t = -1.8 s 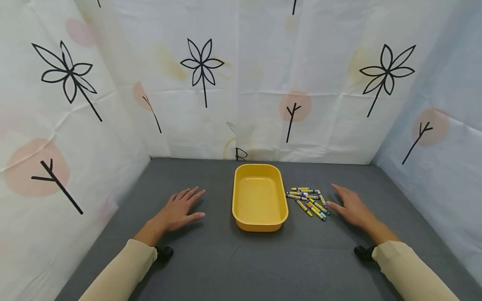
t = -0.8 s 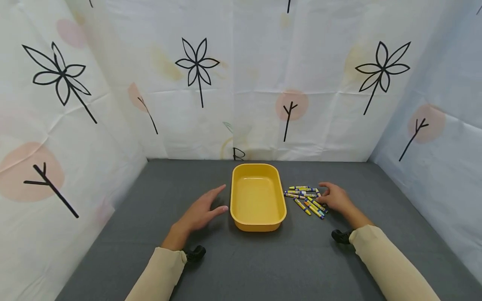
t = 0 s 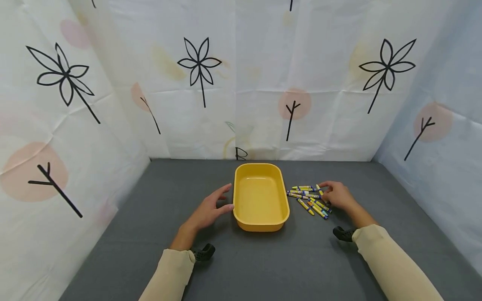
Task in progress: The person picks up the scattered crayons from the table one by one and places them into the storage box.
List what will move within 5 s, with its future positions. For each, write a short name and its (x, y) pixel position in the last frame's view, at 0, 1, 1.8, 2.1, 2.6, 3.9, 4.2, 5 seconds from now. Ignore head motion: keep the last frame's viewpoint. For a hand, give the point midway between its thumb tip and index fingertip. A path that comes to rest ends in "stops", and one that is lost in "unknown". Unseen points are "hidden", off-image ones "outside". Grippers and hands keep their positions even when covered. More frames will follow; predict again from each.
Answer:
white crayon in yellow wrapper: (320, 191) (297, 170) (267, 165) (257, 169) (251, 176) (255, 187) stops
right hand: (321, 193) (296, 170) (269, 168) (260, 172) (255, 178) (289, 179) (297, 189) (299, 205)

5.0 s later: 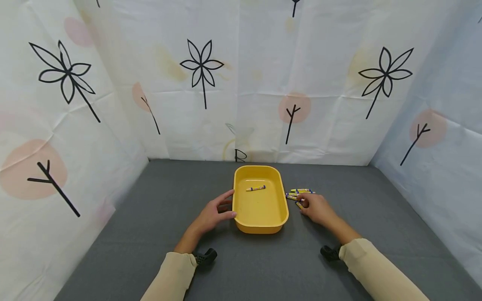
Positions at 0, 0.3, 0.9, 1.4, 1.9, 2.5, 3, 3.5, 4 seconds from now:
brownish crayon in yellow wrapper: (300, 206) (299, 202) (291, 175) (270, 166) (256, 171) (250, 184) stops
right hand: (298, 207) (298, 203) (290, 176) (271, 168) (257, 174) (252, 179) (264, 171) (286, 179) (299, 187)

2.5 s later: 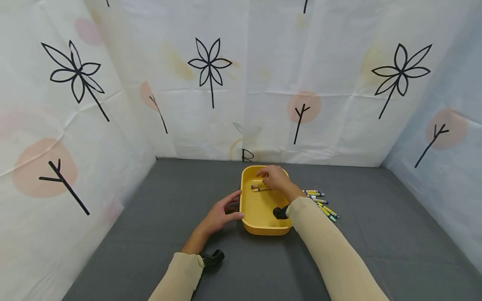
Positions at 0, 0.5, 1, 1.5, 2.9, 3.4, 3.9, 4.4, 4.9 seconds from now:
yellow crayon in yellow wrapper: (312, 191) (312, 191) (312, 191) (312, 191) (307, 184) (293, 172) (272, 172) (259, 178) (260, 181)
right hand: (259, 179) (272, 172) (294, 181) (307, 189) (308, 186) (295, 174) (274, 173) (262, 178) (267, 173)

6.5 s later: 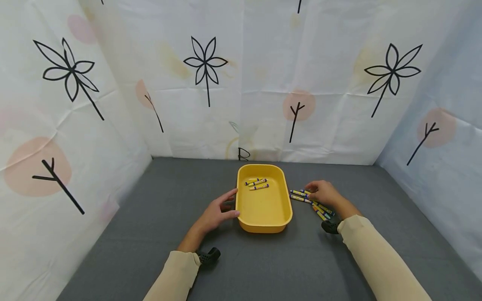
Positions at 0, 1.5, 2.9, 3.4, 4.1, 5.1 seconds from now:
blue crayon in yellow wrapper: (306, 191) (287, 166) (257, 175) (257, 183) stops
right hand: (307, 195) (287, 169) (258, 175) (264, 170) (289, 181) (297, 192)

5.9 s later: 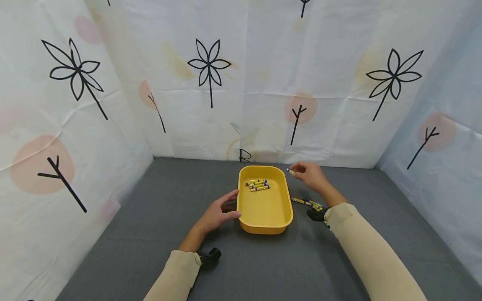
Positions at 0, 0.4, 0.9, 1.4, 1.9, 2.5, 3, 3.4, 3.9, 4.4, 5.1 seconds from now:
pale-tipped crayon in yellow wrapper: (292, 172) (279, 168) (262, 176) (260, 181) (259, 192) stops
pink crayon in yellow wrapper: (300, 201) (300, 201) (300, 201) (300, 201) (300, 201) (300, 201) (300, 201) (297, 200) (298, 191) (292, 180) (266, 178)
right hand: (291, 173) (278, 170) (262, 177) (257, 181) (269, 174) (291, 187) (295, 198) (296, 200) (298, 193) (290, 181) (266, 181)

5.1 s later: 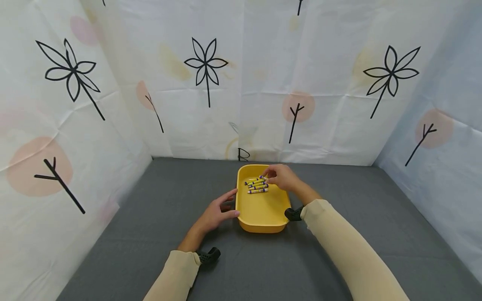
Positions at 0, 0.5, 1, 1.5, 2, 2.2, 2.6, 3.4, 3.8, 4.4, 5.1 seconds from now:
pink crayon in yellow wrapper: (264, 177) (258, 185) (261, 198) stops
green crayon in yellow wrapper: (308, 199) (308, 199) (308, 199) (308, 199) (308, 199) (308, 199) (307, 198) (306, 191) (294, 177) (270, 168) (258, 180)
right hand: (264, 180) (256, 186) (263, 178) (288, 182) (303, 195) (304, 197) (306, 201) (305, 194) (292, 180) (268, 171) (257, 182)

